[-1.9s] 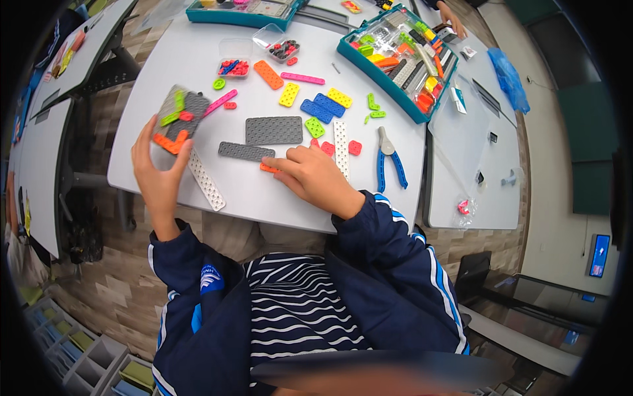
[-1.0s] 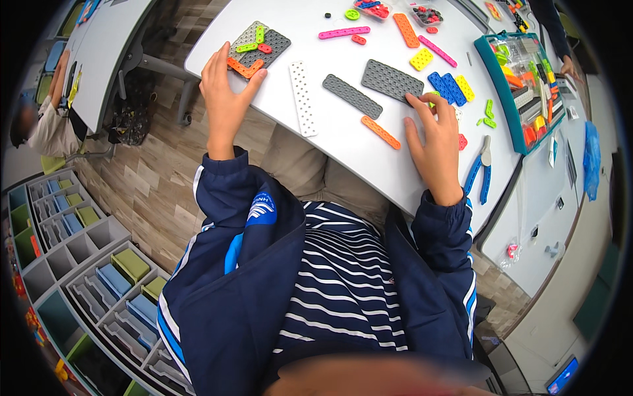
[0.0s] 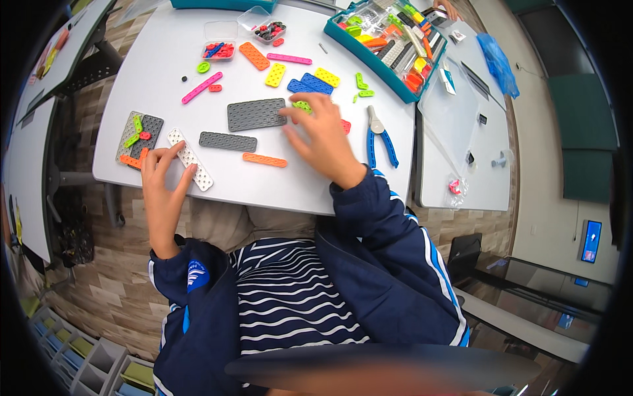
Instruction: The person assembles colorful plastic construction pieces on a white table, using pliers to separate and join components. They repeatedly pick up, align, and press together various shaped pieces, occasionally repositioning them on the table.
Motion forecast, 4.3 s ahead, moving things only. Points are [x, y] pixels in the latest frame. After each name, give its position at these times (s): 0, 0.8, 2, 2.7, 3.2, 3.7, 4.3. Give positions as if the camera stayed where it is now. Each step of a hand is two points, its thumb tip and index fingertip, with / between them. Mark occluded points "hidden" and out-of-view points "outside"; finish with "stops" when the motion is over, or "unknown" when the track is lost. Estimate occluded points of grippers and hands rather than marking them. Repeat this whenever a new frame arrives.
gray plate assembly with orange L and green Y: [140, 141] [140, 141] [140, 141] [140, 141] [140, 141] [145, 136] [216, 150]
long white perforated strip: [190, 159] [190, 154] [190, 145] [200, 153] [206, 149] [208, 152] hidden
long white perforated strip: [320, 128] [320, 128] [320, 128] [320, 128] [326, 118] [325, 108] [246, 173]
thin orange strip: [265, 159] [265, 159] hidden [304, 149] [309, 153] stops
narrow dark gray plate: [228, 142] [228, 142] [221, 145] [260, 134] stops
wide dark gray plate: [257, 114] [236, 115] stops
left hand: [191, 168]/[182, 145] [188, 168]/[182, 149] [196, 171]/[183, 144] [208, 180]/[194, 148] [214, 173]/[203, 134] [158, 159]/[125, 132] [210, 184]/[196, 116]
right hand: [291, 128]/[289, 111] [407, 46]/[410, 46] [268, 179]/[249, 148] [318, 147]/[308, 124] [341, 130]/[349, 116] [340, 117]/[352, 110] [256, 144]/[256, 119]

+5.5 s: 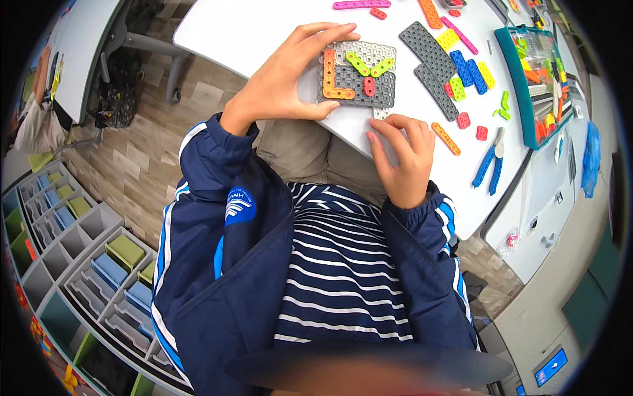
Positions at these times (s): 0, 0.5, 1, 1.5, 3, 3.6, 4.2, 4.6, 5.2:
small lime green plate: [457, 89] [457, 89] [457, 89] [457, 89] [458, 86] [461, 88] [410, 44] [367, 44] [369, 23]
left hand: [328, 103]/[357, 28] [330, 105]/[360, 35] [327, 101]/[357, 33] [331, 112]/[347, 26] [330, 108]/[339, 28] [332, 112]/[341, 28] stops
right hand: [373, 137]/[376, 122] [353, 149]/[368, 117] [359, 151]/[363, 127] [361, 151]/[367, 126] [461, 94]/[467, 89] [460, 96]/[469, 88] [422, 43]/[419, 33] [385, 35]/[383, 29] [371, 25]/[374, 17]

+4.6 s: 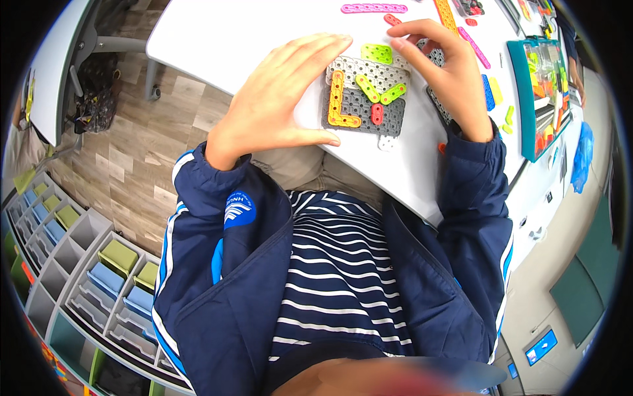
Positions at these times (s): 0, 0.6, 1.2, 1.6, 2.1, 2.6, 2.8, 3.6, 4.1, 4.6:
small lime green plate: [377, 53] [381, 33] [392, 25] stops
small yellow plate: [461, 51] [461, 51] [461, 55] [463, 50] [391, 47] [372, 55] stops
right hand: [399, 46]/[396, 36] [381, 29]/[384, 20] [469, 60]/[461, 44] [468, 58]/[468, 45] [412, 50]/[405, 37] [388, 54]/[377, 39] [411, 75]/[404, 38] [396, 147]/[407, 68] [396, 146]/[407, 66] [397, 147]/[413, 66]

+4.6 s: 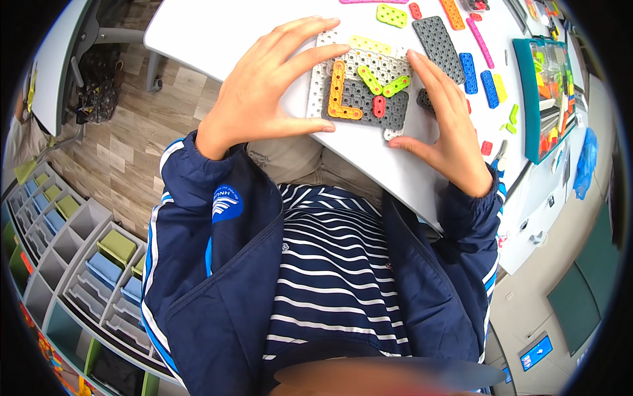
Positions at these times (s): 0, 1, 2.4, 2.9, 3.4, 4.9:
gray plate assembly with orange L and green Y: [367, 88] [366, 89] [471, 89] stops
long white perforated strip: [393, 134] [409, 111] stops
small lime green plate: [392, 15] [392, 15] [392, 15] [403, 25] [392, 46] [372, 55]
small yellow plate: [371, 45] [371, 45] [367, 50] [364, 53] [357, 51] [348, 53]
left hand: [325, 119]/[352, 46] [327, 126]/[347, 29] [367, 60]/[361, 36] [371, 68]/[367, 33] [367, 64]/[377, 22] [358, 76]/[357, 31]
right hand: [396, 142]/[413, 57] [391, 141]/[411, 60] [415, 49]/[418, 21] [402, 38]/[418, 23] [385, 57]/[412, 49] [378, 71]/[381, 40]

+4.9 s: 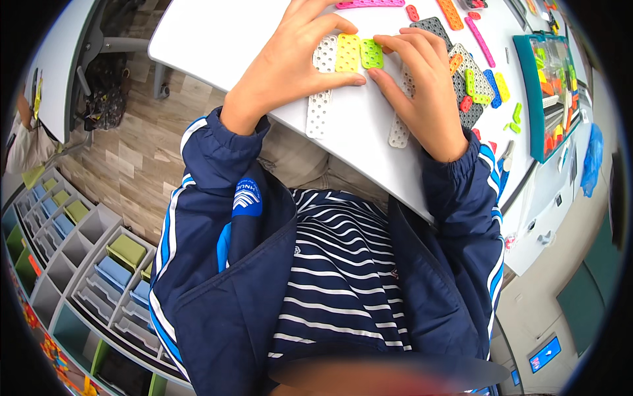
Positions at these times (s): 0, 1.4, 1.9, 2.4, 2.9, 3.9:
small lime green plate: [371, 54] [371, 49] outside outside stops
small yellow plate: [502, 86] [494, 71] [428, 50] [392, 60] stops
blue perforated plate: [493, 88] [493, 88] [493, 88] [493, 88] [487, 85] [379, 50]
left hand: [359, 76]/[356, 32] [361, 58]/[366, 25] outside [340, 47]/[344, 5] [354, 72]/[366, 30] [349, 70]/[355, 23]
right hand: [379, 71]/[380, 40] [497, 80]/[501, 66] [429, 68]/[440, 46] [409, 57]/[416, 42] [485, 98]/[494, 85] [377, 74]/[394, 49]

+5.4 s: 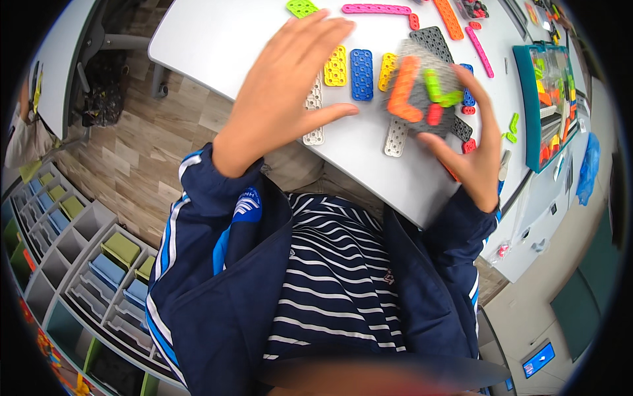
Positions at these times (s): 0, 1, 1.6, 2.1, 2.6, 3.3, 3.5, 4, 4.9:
gray plate assembly with orange L and green Y: [423, 89] [376, 92] [366, 95] stops
long white perforated strip: [397, 135] [397, 135] [397, 135] [412, 116] stops
small lime green plate: [302, 8] [302, 8] [302, 8] [302, 8] [302, 8] [304, 12] [305, 13] [306, 15] [400, 40]
left hand: [345, 101]/[356, 29] [316, 118]/[323, 38] [327, 134]/[343, 46] [335, 136]/[352, 58] [332, 131]/[353, 53] [335, 136]/[353, 52] [324, 96]/[328, 34] [307, 19]/[313, 1] [342, 41]/[348, 13]
right hand: [423, 134]/[459, 73] [385, 134]/[410, 72] [379, 137]/[399, 68] [388, 146]/[416, 69] [375, 135]/[403, 57] [394, 126]/[422, 61] [432, 111]/[450, 72] [501, 123]/[512, 112] [540, 87]/[536, 74]

